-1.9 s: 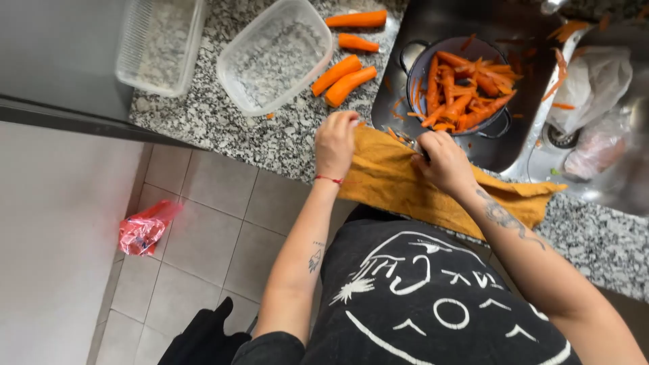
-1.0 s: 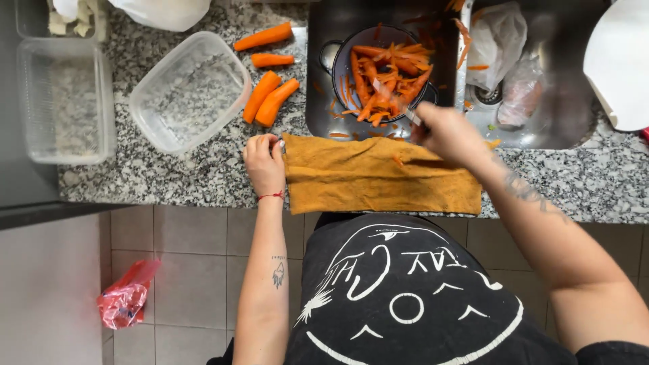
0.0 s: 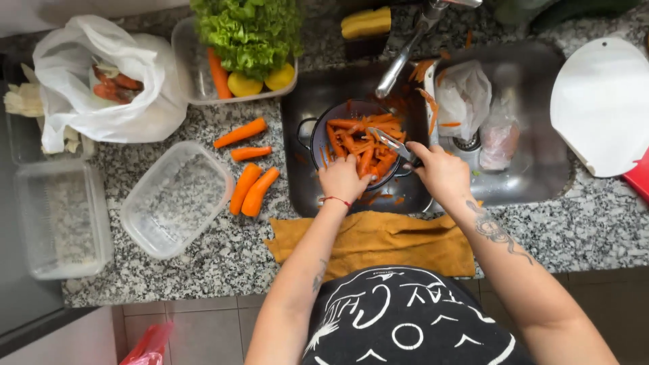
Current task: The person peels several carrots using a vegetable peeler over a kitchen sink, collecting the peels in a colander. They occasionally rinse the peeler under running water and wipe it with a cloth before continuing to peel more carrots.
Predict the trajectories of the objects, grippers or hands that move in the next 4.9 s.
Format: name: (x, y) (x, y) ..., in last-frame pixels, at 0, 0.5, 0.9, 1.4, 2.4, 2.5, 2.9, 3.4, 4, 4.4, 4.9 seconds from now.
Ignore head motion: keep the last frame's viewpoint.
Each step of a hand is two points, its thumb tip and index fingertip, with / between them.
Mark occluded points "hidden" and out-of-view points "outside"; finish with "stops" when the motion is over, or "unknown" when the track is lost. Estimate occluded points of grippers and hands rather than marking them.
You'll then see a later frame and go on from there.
metal vegetable peeler with black handle: (398, 148) (404, 185) (435, 134) (418, 150) (358, 210) (358, 210) (421, 139) (362, 214) (364, 209) (425, 129) (410, 146)
long tapered carrot: (383, 165) (376, 167) (408, 154) (387, 172) (352, 185) (354, 182) (356, 200) (350, 199) (346, 193) (347, 201) (357, 211)
left hand: (370, 176)/(354, 165) (353, 187)/(357, 185) (361, 178)/(354, 160) (377, 209)/(370, 188) (356, 219)/(350, 220) (355, 222)/(352, 226) (360, 230)/(357, 228) (359, 238)/(357, 229) (353, 232)/(350, 220) (356, 236)/(354, 230) (367, 249)/(363, 243)
right hand: (413, 167)/(411, 147) (378, 169)/(389, 163) (401, 157)/(408, 145) (424, 157)/(419, 162) (377, 226)/(374, 202) (379, 228)/(375, 202) (438, 157)/(438, 143) (387, 229)/(379, 216) (388, 225)/(377, 211) (446, 150)/(439, 136) (427, 163)/(425, 156)

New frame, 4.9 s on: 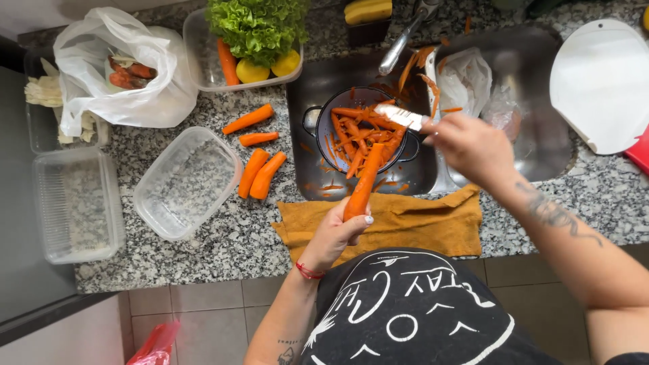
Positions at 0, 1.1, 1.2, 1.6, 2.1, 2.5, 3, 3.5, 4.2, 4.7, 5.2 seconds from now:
metal vegetable peeler with black handle: (414, 121) (387, 165) (365, 199) (433, 90) (371, 188) (405, 131) (371, 192) (408, 121) (396, 144) (375, 177) (392, 147)
long tapered carrot: (364, 182) (354, 174) (357, 173) (355, 173) (353, 166) (370, 182) (360, 173) (349, 166) (360, 177) stops
left hand: (374, 218)/(370, 214) (364, 205)/(359, 200) (365, 209)/(362, 207) (363, 204)/(359, 199) (357, 198)/(353, 199) (372, 214)/(365, 189) (367, 206)/(364, 207) (354, 193)/(356, 188) (367, 201)/(359, 186) (360, 204)/(357, 206) (351, 191)/(361, 182)
right hand: (431, 136)/(429, 129) (417, 184)/(398, 173) (396, 211)/(380, 199) (456, 114)/(447, 95) (399, 202)/(384, 189) (441, 142)/(415, 131) (408, 205)/(389, 190) (438, 145)/(422, 132) (428, 159)/(407, 149) (409, 188)/(392, 178) (420, 171)/(404, 152)

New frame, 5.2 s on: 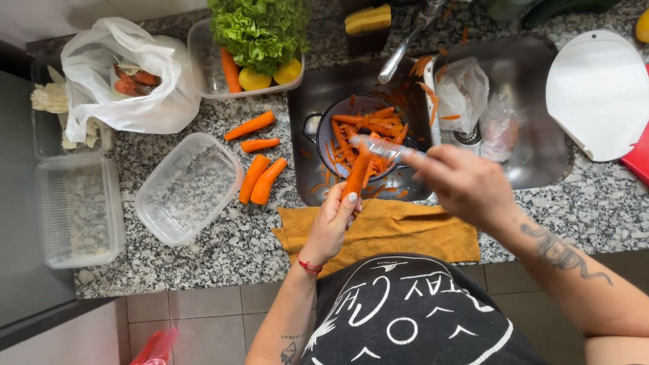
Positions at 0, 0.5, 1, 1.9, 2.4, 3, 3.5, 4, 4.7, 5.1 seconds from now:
metal vegetable peeler with black handle: (391, 151) (430, 111) (397, 145) (428, 106) (428, 101) (388, 152) (423, 119) (399, 142) (403, 136) (412, 119)
long tapered carrot: (357, 177) (361, 174) (356, 172) (360, 178) (356, 173) (356, 173) (347, 156) (328, 163) (359, 178) (356, 173)
left hand: (351, 195)/(361, 186) (359, 201)/(350, 186) (357, 198)/(349, 184) (355, 210)/(362, 204) (349, 203)/(362, 202) (351, 201)/(359, 197) (335, 181)/(332, 161) (307, 163)/(339, 157) (351, 184)/(372, 192) (351, 188)/(357, 183)
right hand: (419, 175)/(403, 156) (459, 136)/(446, 118) (431, 167)/(410, 156) (452, 127)/(441, 111) (453, 130)/(439, 117) (419, 173)/(405, 159) (438, 142)/(433, 123) (418, 164)/(413, 144) (429, 158)/(416, 142) (435, 147)/(423, 129)

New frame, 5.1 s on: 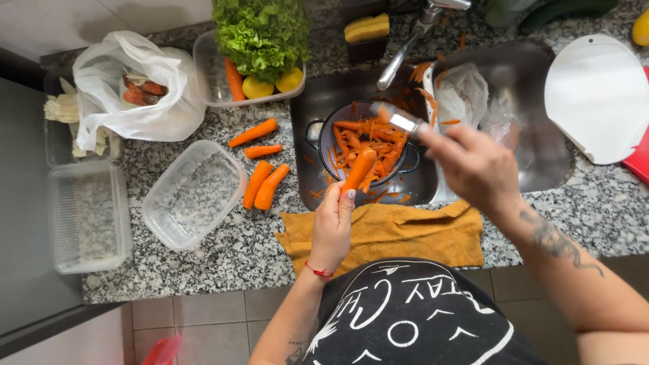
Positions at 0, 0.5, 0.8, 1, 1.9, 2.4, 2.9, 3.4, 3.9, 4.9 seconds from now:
metal vegetable peeler with black handle: (410, 124) (383, 156) (381, 172) (414, 120) (386, 158) (393, 143) (385, 165) (381, 170) (389, 160) (370, 185)
left hand: (351, 192)/(358, 187) (347, 188)/(363, 198) (343, 186)/(364, 202) (342, 189)/(362, 199) (348, 188)/(362, 203) (349, 187)/(357, 189) (347, 187)/(360, 198) (351, 188)/(361, 196) (353, 196)/(362, 202) (347, 191)/(366, 208)
right hand: (433, 150)/(420, 133) (410, 176)/(396, 161) (413, 180)/(397, 168) (436, 143)/(424, 127) (419, 172)/(403, 160) (422, 164)/(408, 149) (418, 180)/(398, 169) (411, 187)/(392, 174) (420, 174)/(396, 168) (411, 196)/(390, 186)

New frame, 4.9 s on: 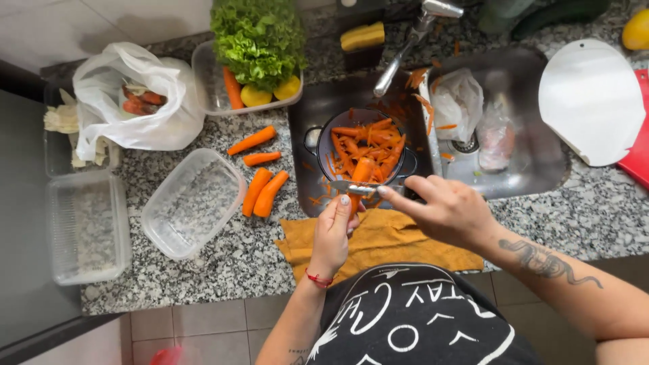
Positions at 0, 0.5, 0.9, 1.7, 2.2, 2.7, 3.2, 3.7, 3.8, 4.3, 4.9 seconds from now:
metal vegetable peeler with black handle: (369, 190) (403, 128) (408, 126) (385, 171) (395, 168) (388, 161) (379, 158) (407, 159) (407, 162) (413, 134) (350, 140)
long tapered carrot: (358, 187) (356, 191) (355, 195) (362, 199) (380, 201) (372, 188) (331, 190) (260, 140) (250, 133) stops
left hand: (346, 195)/(365, 213) (341, 195)/(362, 215) (340, 195)/(362, 219) (355, 205)/(363, 224) (367, 210)/(375, 204) (365, 200)/(365, 193) (355, 195)/(335, 179) (281, 145)/(280, 133) (300, 151)/(299, 135) (340, 170)/(330, 173) (359, 160)/(350, 153)
right hand: (410, 201)/(388, 191) (432, 150)/(416, 140) (433, 151)/(421, 136) (418, 184)/(401, 176) (414, 215)/(408, 186) (390, 177)/(398, 188) (384, 162)/(383, 163) (415, 186)/(418, 163) (422, 183)/(418, 164) (416, 159)/(425, 156) (359, 160)/(361, 153)

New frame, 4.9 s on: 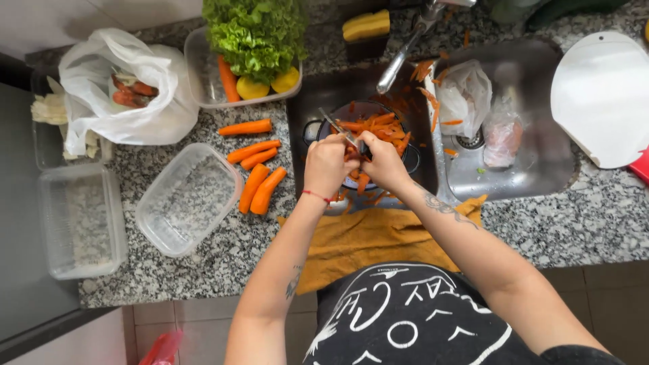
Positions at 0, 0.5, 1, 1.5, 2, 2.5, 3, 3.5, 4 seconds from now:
metal vegetable peeler with black handle: (350, 139) (403, 111) (436, 84) outside (486, 37) (384, 112) (362, 138) (372, 123) (385, 115)
unpeeled carrot: (348, 154) (346, 155) (356, 165) (373, 112) (369, 97) (361, 117) (356, 115) (361, 117) (346, 143)
chrome faucet lever: (455, 2) (455, 2) (455, 2) outside outside stops
left hand: (358, 159)/(349, 153) (362, 186)/(356, 186) (359, 190)/(344, 185) (389, 116)/(376, 111) (384, 99)/(373, 97) (375, 112)/(356, 115) (368, 121)/(361, 104) (367, 123)/(373, 106) (353, 144)/(354, 131)
right hand: (359, 159)/(361, 153) (401, 139)/(418, 121) (443, 103)/(447, 93) (464, 9)/outside (467, 41)/(471, 24) (373, 112)/(364, 120) (362, 112)/(354, 120) (376, 135)/(371, 119) (385, 135)/(387, 115)

